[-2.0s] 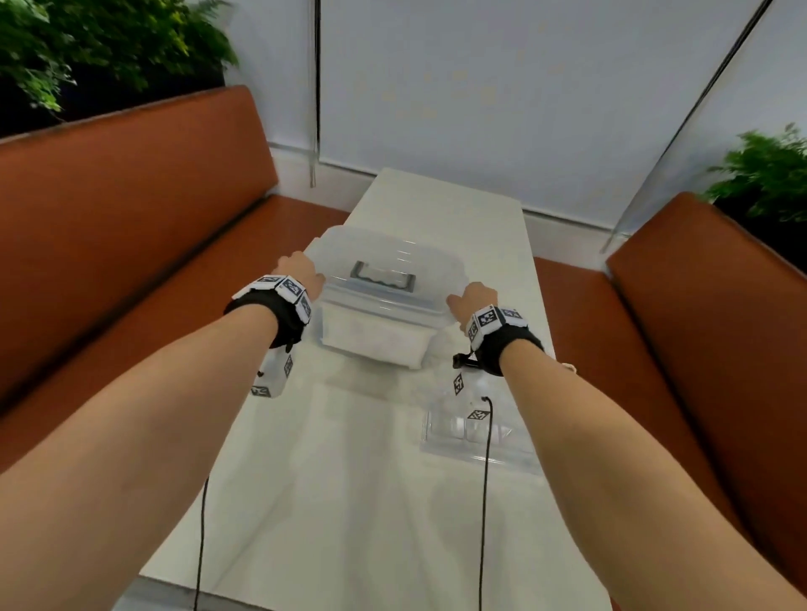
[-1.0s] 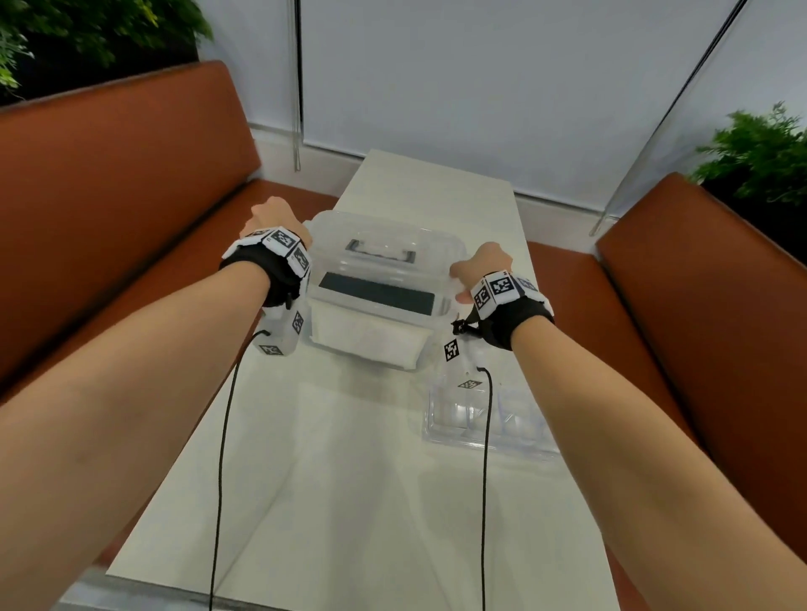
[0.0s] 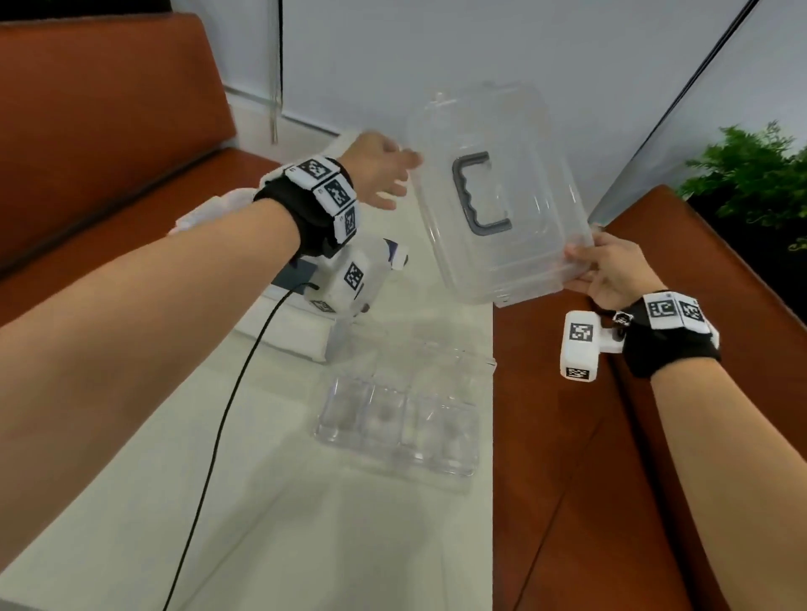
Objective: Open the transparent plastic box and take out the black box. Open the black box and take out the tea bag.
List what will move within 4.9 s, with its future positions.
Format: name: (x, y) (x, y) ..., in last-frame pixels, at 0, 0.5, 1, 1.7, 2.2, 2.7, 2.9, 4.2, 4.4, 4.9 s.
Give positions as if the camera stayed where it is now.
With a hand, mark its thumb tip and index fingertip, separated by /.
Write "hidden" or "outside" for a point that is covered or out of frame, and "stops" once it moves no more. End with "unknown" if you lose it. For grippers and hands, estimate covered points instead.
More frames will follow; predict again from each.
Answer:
clear plastic lid with grey handle: (496, 193) (444, 304) (433, 317) hidden hidden hidden hidden hidden hidden (385, 322)
black cardboard box with hinged lid: (295, 275) (295, 275) (295, 275) (295, 275) (295, 275) (263, 259) (268, 261) (208, 211) (137, 356) (166, 449)
left hand: (422, 156)/(406, 162) (375, 286)/(369, 275) (376, 282)/(373, 276) (292, 227)/(283, 219) (195, 230)/(198, 219) (203, 228)/(205, 214) (205, 228)/(207, 213) (114, 174)/(156, 201) (59, 326)/(93, 339) (81, 423)/(114, 411)
right hand: (566, 251)/(565, 237) (502, 339)/(509, 342) (491, 378)/(488, 373) (322, 203)/(320, 195) (321, 277)/(341, 270) (314, 276)/(348, 278) (323, 272)/(349, 273) (308, 201)/(309, 202) (243, 357)/(271, 341) (242, 463)/(269, 437)

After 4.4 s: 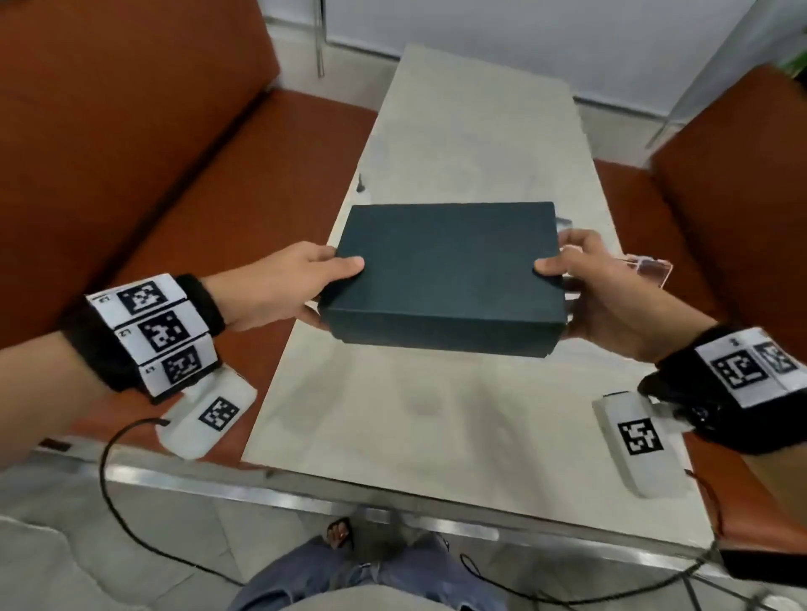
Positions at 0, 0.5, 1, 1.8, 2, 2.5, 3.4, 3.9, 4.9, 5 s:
black cardboard box with hinged lid: (445, 275) (422, 361) (436, 352) (425, 333) (419, 336) (419, 345) (421, 338) stops
bunch of white tea bags: hidden hidden hidden hidden hidden hidden (377, 352) (404, 335) (450, 247) (446, 254)
left hand: (365, 257)/(374, 269) (358, 344)/(364, 335) (352, 239)/(365, 281) (361, 244)/(363, 263) (357, 252)/(353, 276) (372, 246)/(361, 238) (341, 326)/(338, 326) (355, 279)/(350, 264) (401, 193)/(461, 244) (406, 191)/(478, 236)
right hand: (534, 266)/(545, 251) (484, 367)/(489, 346) (549, 296)/(529, 306) (510, 291)/(506, 300) (504, 305)/(501, 311) (497, 269)/(494, 273) (398, 362)/(392, 354) (422, 340)/(429, 332) (464, 240)/(460, 240) (459, 249)/(454, 248)

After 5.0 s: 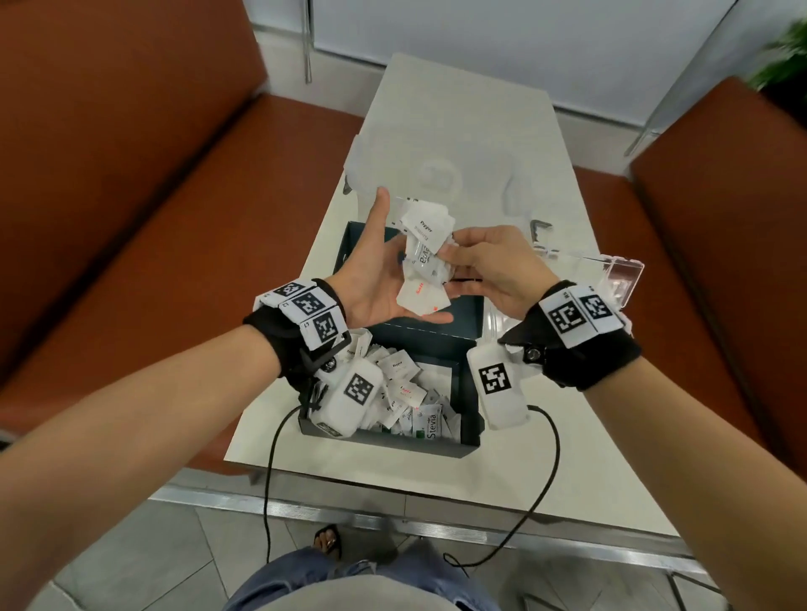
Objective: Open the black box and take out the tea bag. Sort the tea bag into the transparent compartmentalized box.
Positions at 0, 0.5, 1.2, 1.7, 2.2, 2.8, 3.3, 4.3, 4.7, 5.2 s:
bunch of white tea bags: (425, 254) (437, 262) (522, 266) (494, 258) (482, 263) (490, 268) (482, 271) (481, 279) (502, 277) (500, 269)
left hand: (386, 194)/(456, 237) (451, 240)/(457, 251) (546, 277)/(536, 271) (513, 265)/(498, 265) (501, 270)/(490, 268) (513, 277)/(499, 277) (506, 281)/(493, 280) (505, 289)/(494, 289) (528, 293)/(517, 288) (519, 272)/(517, 272)
right hand: (438, 249)/(433, 249) (472, 255)/(468, 255) (556, 260)/(551, 245) (557, 266)/(550, 267) (515, 312)/(507, 314) (536, 234)/(524, 233) (548, 258)/(540, 256) (508, 295)/(502, 291) (506, 266)/(515, 264) (537, 257)/(530, 247)

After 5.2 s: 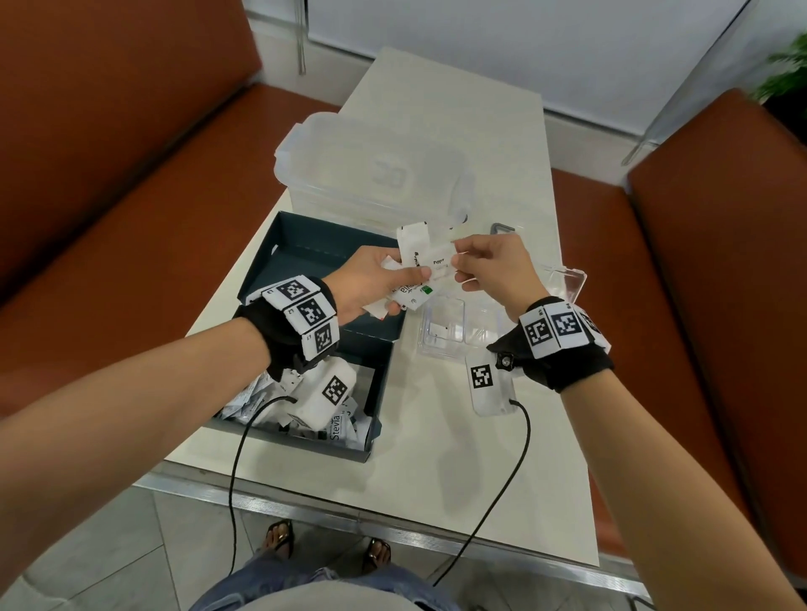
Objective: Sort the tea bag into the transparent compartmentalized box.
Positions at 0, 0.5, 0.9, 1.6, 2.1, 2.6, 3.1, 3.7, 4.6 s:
bunch of white tea bags: (411, 268) (406, 262) (410, 268) (398, 281) (397, 279) (408, 280) (415, 288) (418, 288) (422, 299)
white tea bag with black print: (440, 261) (462, 242) (437, 265) (444, 319) hidden hidden hidden hidden hidden
white tea bag with black print: (414, 242) (404, 235) (413, 242) (403, 258) (401, 254) (413, 256) (434, 264) (444, 259) (449, 264)
white Stevia sachet with green mark: hidden hidden hidden (401, 309) (400, 305) (410, 308) (414, 303) (420, 296) (429, 305)
left hand: (429, 272)/(430, 273) (425, 269)/(422, 265) (428, 279)/(426, 275) (414, 290)/(416, 285) (412, 287)/(415, 281) (424, 291)/(424, 286) (429, 279)/(427, 282) (432, 269)/(437, 270) (441, 281)/(448, 287)
right hand: (456, 259)/(452, 248) (474, 244)/(480, 238) (448, 267)/(450, 256) (452, 313)/(445, 306) (441, 326)/(441, 318) (443, 239)/(441, 226) (450, 254)/(444, 245) (454, 259)/(461, 241) (466, 249)/(459, 240)

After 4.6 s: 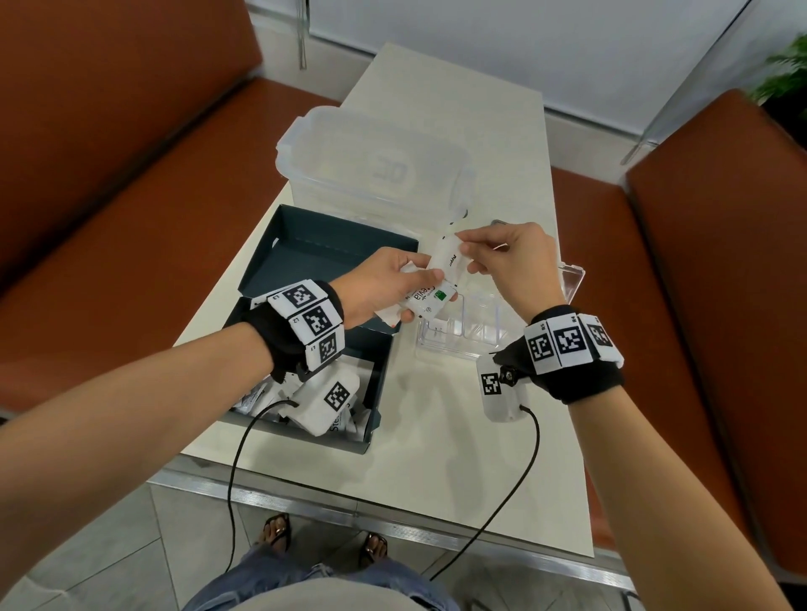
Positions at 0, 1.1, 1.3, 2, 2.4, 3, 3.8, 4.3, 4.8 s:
bunch of white tea bags: (422, 292) (391, 298) (391, 297) (398, 284) (433, 285) (431, 296) (421, 291) (434, 289) (446, 284)
white tea bag with black print: (449, 257) (440, 314) (441, 324) stops
white Stevia sachet with green mark: (429, 297) (397, 302) (397, 301) (408, 288) (485, 269) (473, 326) (475, 333) stops
plain white tea bag: hidden hidden hidden hidden hidden hidden hidden (472, 272) (491, 277)
left hand: (441, 274)/(448, 280) (404, 284)/(420, 280) (406, 283)/(420, 279) (418, 266)/(423, 263) (467, 259)/(459, 271) (457, 266)/(456, 279) (436, 238)/(449, 272) (441, 282)/(462, 272) (483, 281)/(477, 273)
right hand: (466, 242)/(459, 234) (447, 300)/(443, 300) (438, 311)/(441, 314) (442, 268)/(435, 274) (498, 262)/(493, 259) (484, 311)/(476, 313) (477, 290)/(471, 292) (459, 279)/(465, 267) (499, 282)/(498, 280)

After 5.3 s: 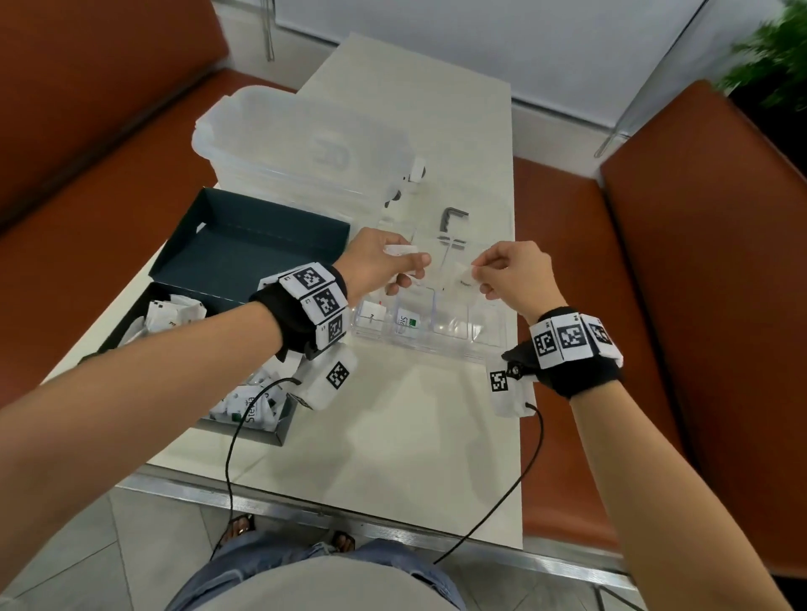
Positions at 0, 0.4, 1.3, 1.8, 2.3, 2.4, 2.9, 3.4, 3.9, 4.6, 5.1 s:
bunch of white tea bags: (398, 262) (401, 262) (396, 265) (405, 245) (396, 256) (389, 254) (351, 237) (363, 248) (398, 265) (422, 270) (421, 268)
plain white tea bag: (468, 276) (445, 325) hidden hidden hidden hidden hidden hidden (445, 329) stops
white tea bag with red print: hidden hidden hidden hidden (413, 257) (407, 259) (391, 234) (387, 246) (486, 301) (478, 336) (477, 337)
left hand: (429, 259)/(419, 261) (433, 256)/(424, 260) (413, 225)/(419, 250) (404, 241)/(419, 219) (397, 257)/(413, 244) (392, 254)/(403, 241) (375, 243)/(374, 226) (385, 257)/(389, 242) (415, 265)/(417, 260) (438, 267)/(440, 264) (443, 259)/(441, 260)
right hand: (477, 269)/(474, 268) (457, 310)/(443, 313) (449, 316)/(448, 317) (403, 260)/(427, 248) (407, 260)/(412, 256) (403, 259)/(413, 252) (395, 236)/(411, 228) (394, 228)/(390, 217) (492, 288)/(483, 290) (485, 318)/(474, 329) (475, 334)/(475, 326)

